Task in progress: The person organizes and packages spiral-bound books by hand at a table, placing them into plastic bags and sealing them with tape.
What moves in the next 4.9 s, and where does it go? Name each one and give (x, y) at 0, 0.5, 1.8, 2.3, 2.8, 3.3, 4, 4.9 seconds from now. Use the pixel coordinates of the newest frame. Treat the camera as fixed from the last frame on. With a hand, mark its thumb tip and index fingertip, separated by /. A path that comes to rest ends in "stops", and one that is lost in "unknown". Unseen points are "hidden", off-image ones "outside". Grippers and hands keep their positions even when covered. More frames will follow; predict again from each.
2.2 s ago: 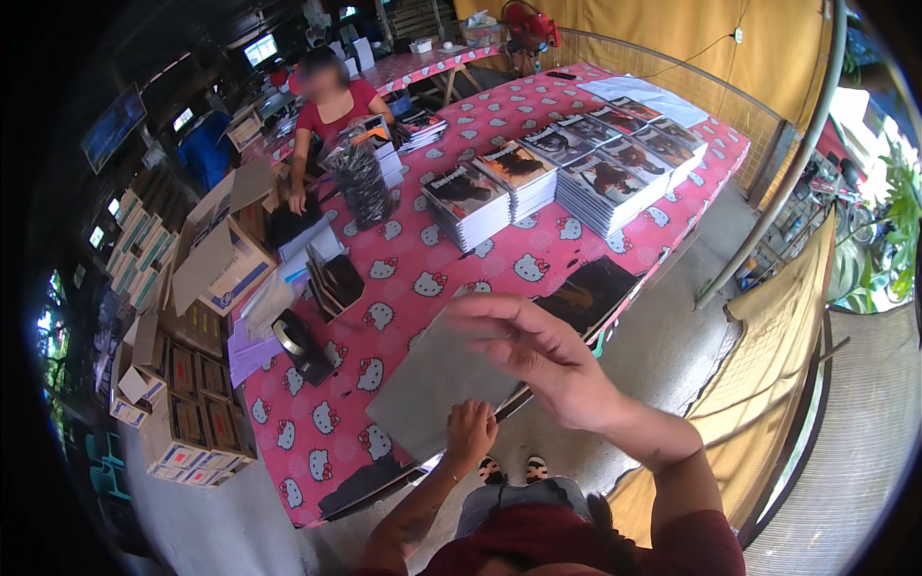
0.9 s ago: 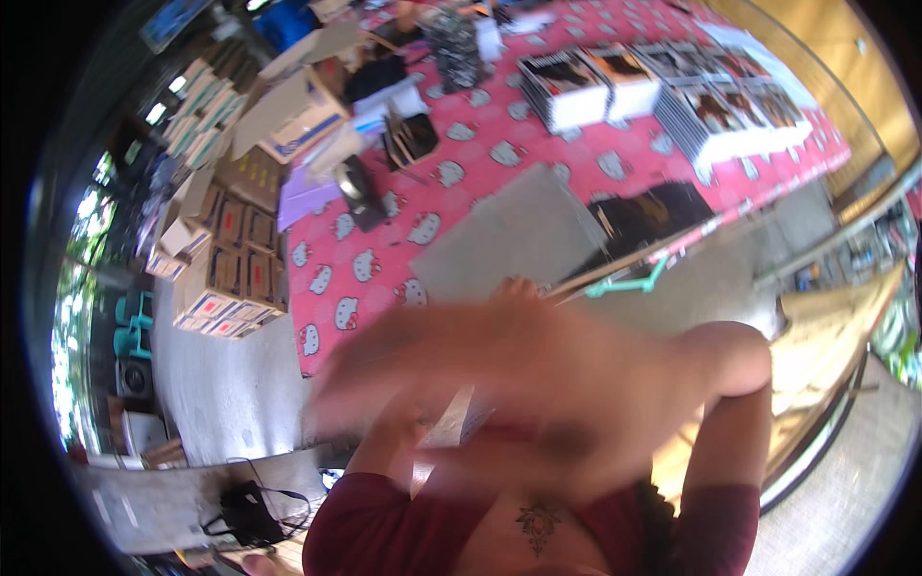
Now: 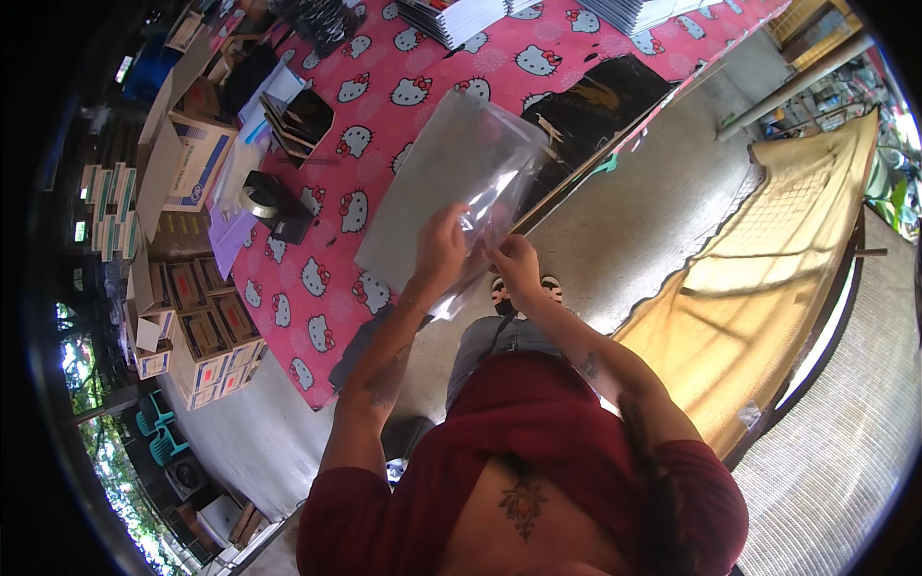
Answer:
clear plastic sheet: (468, 194) (397, 195) (342, 203) (326, 192) (339, 200) (339, 205) (356, 208) (336, 226)
pile of folded plastic sheets: (439, 187) (439, 187) (439, 187) (439, 187) (439, 187) (403, 189) (398, 170) (388, 155)
left hand: (450, 215)/(456, 199) (315, 159)/(313, 142) (338, 156)/(333, 151) (347, 177)/(348, 175) (415, 225)/(403, 206) (403, 219)/(394, 201) (390, 223)/(385, 218) (340, 229)/(320, 229)
right hand: (489, 247)/(497, 245) (518, 253)/(520, 249) (514, 241)/(534, 222) (477, 266)/(479, 238) (464, 222)/(459, 184) (512, 193)/(521, 153) (461, 106)/(471, 80) (424, 119)/(420, 92)

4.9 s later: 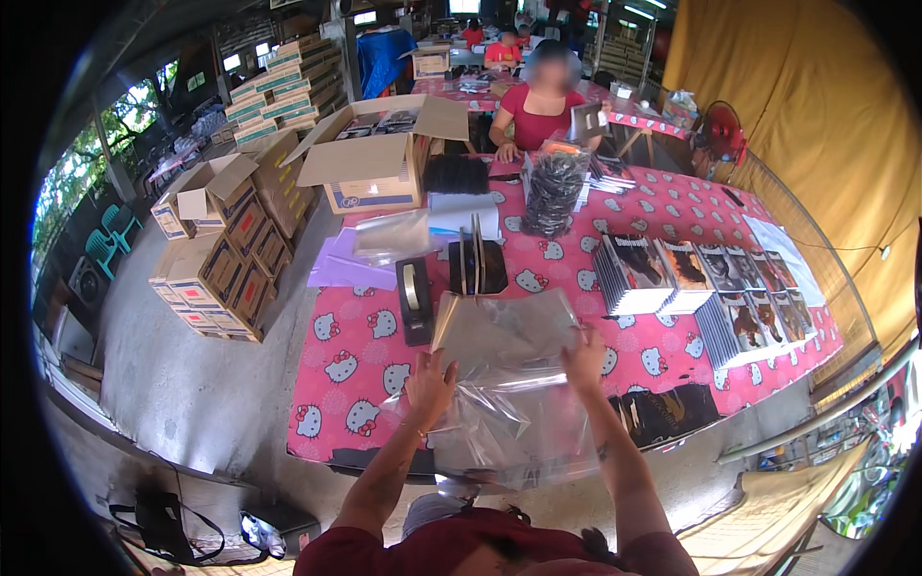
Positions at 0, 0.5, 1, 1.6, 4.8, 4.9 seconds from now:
clear plastic sheet: (504, 386) (505, 399) (512, 397) (525, 393) (530, 397) (535, 396)
left hand: (456, 369)/(442, 355) (476, 372)/(467, 370) (492, 355)/(486, 351) (500, 358)/(492, 323) (533, 388)/(531, 375) (540, 393)/(538, 373)
right hand: (563, 347)/(576, 328) (522, 403)/(505, 385) (542, 448)/(545, 429) (548, 479)/(552, 474) (598, 442)/(592, 435) (597, 439)/(592, 433)

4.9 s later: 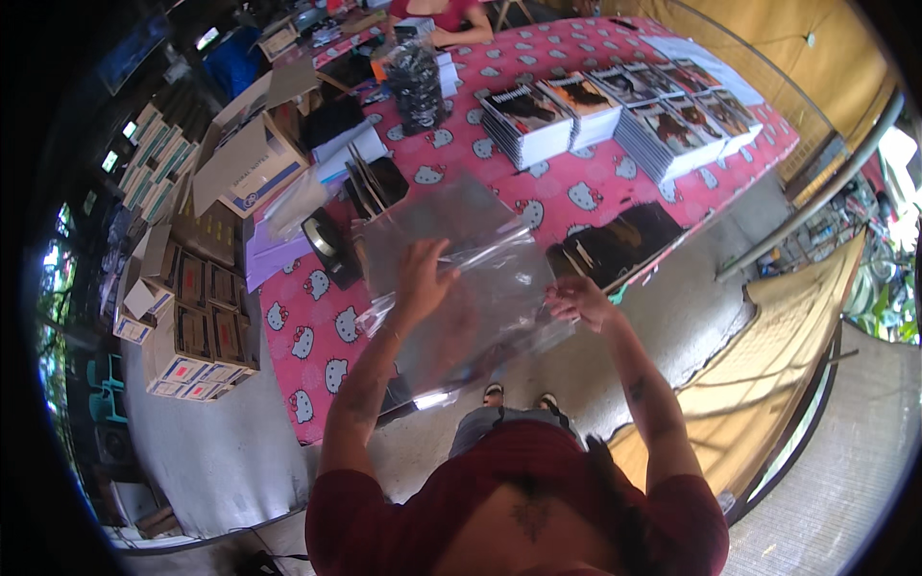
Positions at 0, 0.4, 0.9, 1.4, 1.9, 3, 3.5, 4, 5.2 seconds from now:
clear plastic sheet: (464, 281) (456, 281) (464, 291) (481, 295) (482, 289) (473, 281) (463, 282) (461, 282) (463, 268)
left hand: (464, 275)/(454, 258) (527, 332)/(518, 318) (511, 318)/(507, 313) (505, 275)/(498, 280) (496, 320)/(486, 312) (447, 235)/(436, 218) (475, 288)/(459, 254) (472, 293)/(457, 259) (723, 162)/(711, 131)
right hand: (550, 296)/(544, 292) (536, 307)/(528, 296) (547, 304)/(532, 285) (508, 318)/(500, 296) (540, 312)/(534, 303) (535, 348)/(532, 344) (578, 321)/(585, 321) (596, 315)/(604, 313) (755, 145)/(738, 134)

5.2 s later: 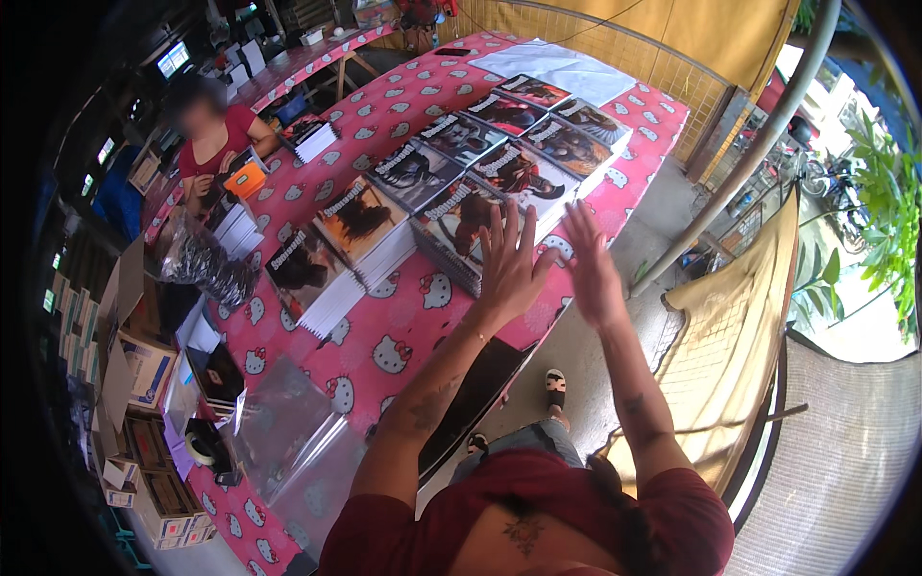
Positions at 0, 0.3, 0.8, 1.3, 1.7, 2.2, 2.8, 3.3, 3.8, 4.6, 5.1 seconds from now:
notebook with bearded viking cover: (566, 145) (566, 145) (573, 134) (383, 386) (432, 368) (432, 368) hidden hidden hidden hidden hidden
notebook with gray feathered warrior cover: (592, 121) (592, 121) (599, 119) (434, 331) hidden hidden hidden hidden hidden hidden hidden
notebook with red archer cover: (464, 219) (464, 219) (464, 219) (464, 219) (464, 219) (370, 330) (422, 384) (416, 388) (416, 388) hidden hidden
notebook with spartan helmet cover: (521, 176) (521, 176) (521, 176) (521, 176) (521, 176) (499, 251) (465, 348) (455, 352) (455, 352) hidden hidden
notebook with dark hooded warrior cover: (303, 271) (303, 271) (303, 271) (303, 271) (303, 271) (303, 271) (303, 271) (304, 264) (227, 278) (420, 341) (420, 341)
notebook with armored knight cover: (413, 173) (413, 173) (413, 173) (413, 173) (413, 173) (413, 173) (413, 173) (413, 173) (413, 173) (421, 168) (326, 165)
left hand: (559, 257)/(534, 213) (598, 187)/(598, 159) (545, 123)/(533, 108) (333, 338)/(316, 331) (432, 296)/(409, 286) (306, 364)/(286, 352) (394, 345)/(367, 324) (304, 297)/(284, 301) (207, 312)/(192, 300) (411, 196)/(381, 197) (286, 195)/(265, 193)
right hand: (601, 227)/(578, 204) (612, 112)/(617, 107) (617, 112)/(611, 100) (486, 345)/(460, 305) (512, 284)/(494, 239) (557, 262)/(544, 254) (469, 347)/(458, 322) (406, 242)/(384, 221) (406, 253)/(386, 240) (484, 142)/(495, 120) (474, 127)/(459, 99)

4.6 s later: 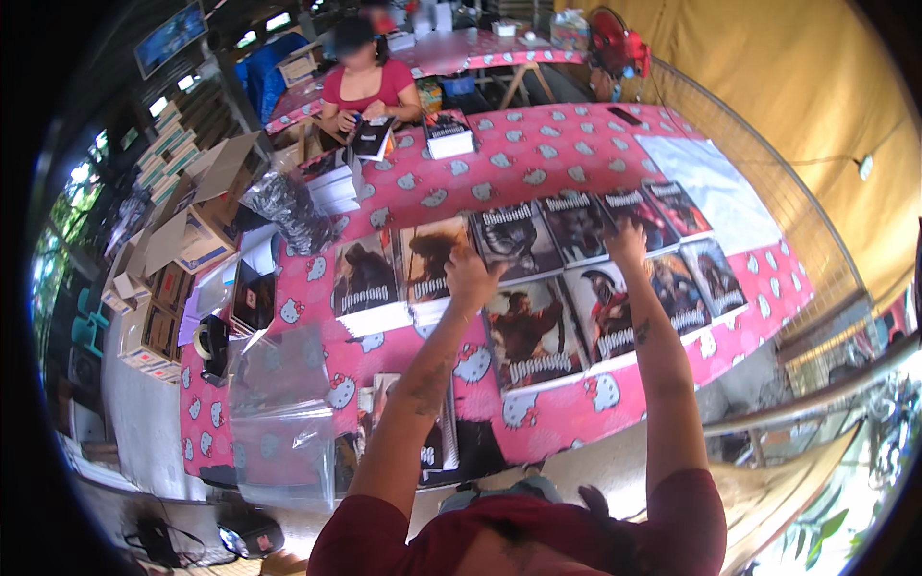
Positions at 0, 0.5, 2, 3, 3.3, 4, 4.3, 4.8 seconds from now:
notebook with armored knight cover: (514, 240) (403, 219) (420, 410) hidden hidden hidden hidden hidden
notebook with teal warrior cover: (579, 229) (558, 218) hidden hidden hidden hidden hidden hidden
notebook with dark red ninja cover: (637, 220) (637, 220) (639, 219) (380, 441) (401, 428) (400, 421) (406, 435) hidden
notebook with red warrior cover: (678, 209) (678, 209) (665, 213) (436, 401) (436, 395) (435, 381) (405, 371) hidden
left hand: (492, 264)/(464, 249) (354, 229)/(335, 216) (621, 240)/(595, 224) (400, 376)/(395, 346) (453, 366)/(429, 325) (385, 419)/(378, 424) (383, 449)/(379, 429) (399, 469)/(368, 432)
right hand: (591, 240)/(612, 221) (582, 229)/(582, 190) (673, 206)/(690, 200) (448, 436)/(440, 393) (497, 417)/(496, 383) (434, 395)/(442, 396) (441, 412)/(440, 405) (476, 424)/(466, 378)

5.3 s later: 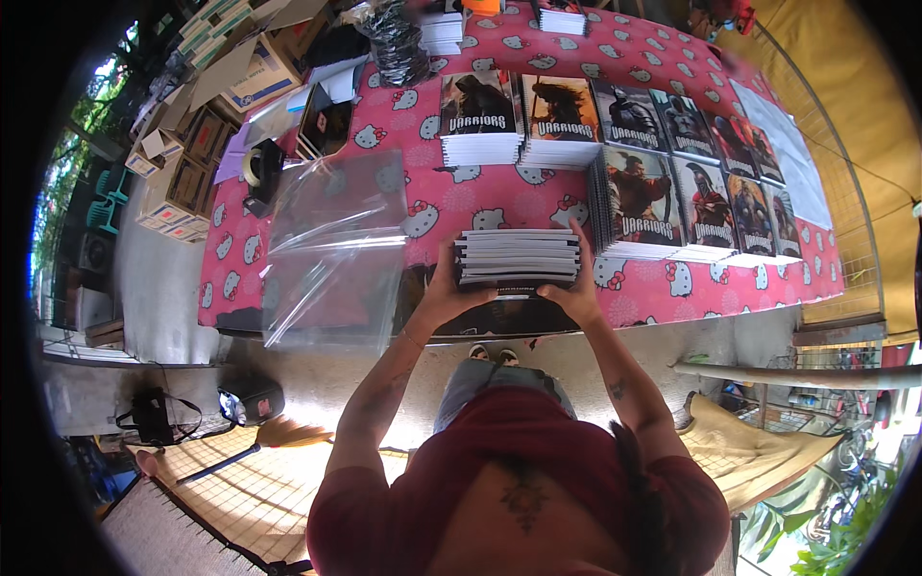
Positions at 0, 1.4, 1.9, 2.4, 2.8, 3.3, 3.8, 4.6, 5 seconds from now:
clear plastic sheet: (336, 248) (336, 248) (336, 248) (333, 248) (339, 251) (334, 257) (334, 255) (331, 267) (318, 261)
bundle of spiral notebooks: (517, 261) (529, 263) (458, 269) (250, 325) (237, 251) (315, 248) (333, 254) stops
left hand: (499, 292)/(469, 236) (529, 299)/(525, 221) (463, 303)/(428, 255) (226, 343)/(236, 328) (209, 275)/(229, 264) (284, 255)/(302, 249) (316, 250)/(321, 260) (304, 342)/(296, 333) (294, 330)/(290, 324)
right hand: (532, 288)/(571, 221) (529, 291)/(560, 244) (479, 293)/(491, 226) (335, 214)/(339, 207) (386, 302)/(384, 294) (395, 282)/(398, 247) (402, 274)/(404, 229) (393, 327)/(394, 316) (373, 301)/(381, 294)

